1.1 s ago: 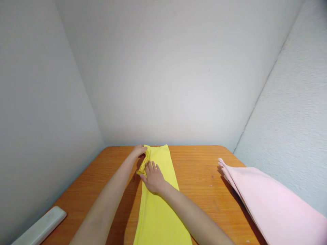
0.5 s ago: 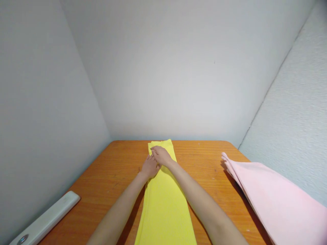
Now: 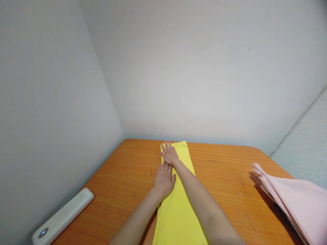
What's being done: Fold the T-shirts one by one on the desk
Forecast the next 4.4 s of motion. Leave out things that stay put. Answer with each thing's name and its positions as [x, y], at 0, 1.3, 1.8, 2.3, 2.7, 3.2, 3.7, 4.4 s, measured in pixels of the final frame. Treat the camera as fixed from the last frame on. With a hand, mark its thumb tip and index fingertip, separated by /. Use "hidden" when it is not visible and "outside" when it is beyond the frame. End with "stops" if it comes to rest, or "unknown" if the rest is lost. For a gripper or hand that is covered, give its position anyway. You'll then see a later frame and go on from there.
yellow T-shirt: [178, 201] outside outside outside [187, 224] [191, 231] [199, 239] outside
left hand: [174, 175]/[172, 164] [168, 231]/[173, 207] outside outside [164, 185]/[160, 186] [176, 185]/[172, 179] unknown
right hand: [161, 152]/[162, 145] outside/[193, 218] outside outside [208, 198]/[212, 202] [202, 221]/[207, 204] [200, 241]/[208, 219] unknown

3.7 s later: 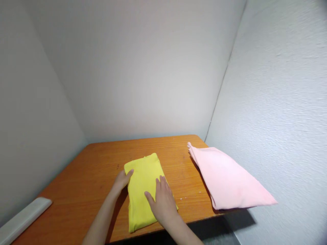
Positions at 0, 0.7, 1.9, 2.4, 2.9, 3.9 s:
yellow T-shirt: [146, 189] [234, 156] [254, 186] hidden [61, 234] outside
pink T-shirt: [227, 178] [227, 178] [263, 188] [254, 195] [121, 174] [75, 229]
right hand: [149, 194]/[157, 182] [245, 154]/[250, 151] [265, 203]/[256, 197] unknown

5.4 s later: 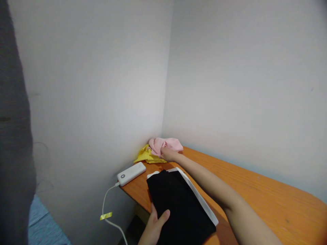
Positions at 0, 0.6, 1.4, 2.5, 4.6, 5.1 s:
pink T-shirt: [165, 146] [181, 147] stops
plain black T-shirt: [180, 208] [181, 184] [165, 128] [143, 153] stops
white T-shirt: [200, 199] [193, 227] [183, 206] [163, 144] [165, 155] [165, 155]
black T-shirt with heart print: hidden hidden hidden [187, 211] outside outside
left hand: [169, 208]/[163, 193] [156, 197]/[168, 196] [169, 208]/[162, 197] [171, 202]/[161, 196] [256, 240]/[247, 222] unknown
right hand: [159, 157]/[160, 155] [191, 148]/[192, 152] [176, 96]/[172, 100] [173, 124]/[173, 121] unknown

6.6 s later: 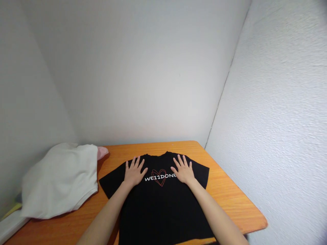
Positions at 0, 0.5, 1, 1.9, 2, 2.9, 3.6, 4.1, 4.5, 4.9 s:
black T-shirt with heart print: [161, 196] [158, 200] [164, 203] [161, 198] [160, 198] [149, 209] [142, 214] [142, 214] [149, 209] [146, 209]
left hand: [147, 169]/[144, 161] [161, 178]/[159, 166] unknown
right hand: [172, 168]/[175, 160] [167, 186]/[173, 172] [178, 217]/[183, 193] [183, 159]/[184, 157] [183, 159]/[185, 158] [146, 153]/[146, 149] [138, 164]/[140, 166] [130, 170]/[128, 168] [135, 188]/[139, 171] [130, 188]/[138, 171]

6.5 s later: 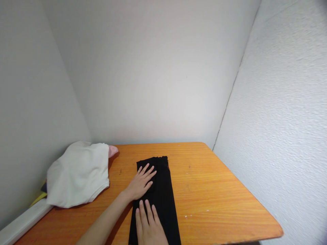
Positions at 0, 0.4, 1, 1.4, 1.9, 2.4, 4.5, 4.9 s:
black T-shirt with heart print: [157, 199] [152, 212] [154, 221] [155, 226] [153, 203] [153, 198] hidden hidden
left hand: [151, 183]/[158, 174] [145, 184]/[152, 174] outside/[147, 220] outside [139, 196]/[136, 194] [151, 202]/[155, 184] [98, 195]/[101, 182] [79, 183]/[82, 183]
right hand: outside/[136, 211] outside/[138, 235] outside/[170, 234] [187, 241]/outside [173, 192]/[178, 195] [156, 203]/[160, 185] unknown

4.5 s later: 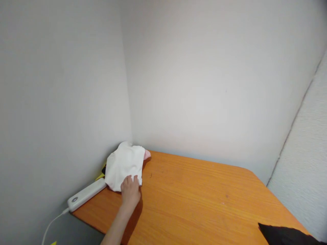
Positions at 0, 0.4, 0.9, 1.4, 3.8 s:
white T-shirt: [125, 165] [124, 163] [149, 147] [180, 230] [187, 215]
left hand: [135, 187]/[138, 178] [124, 173]/[126, 174] [145, 127]/[144, 127] [171, 173]/[169, 178] [157, 162]/[155, 149]

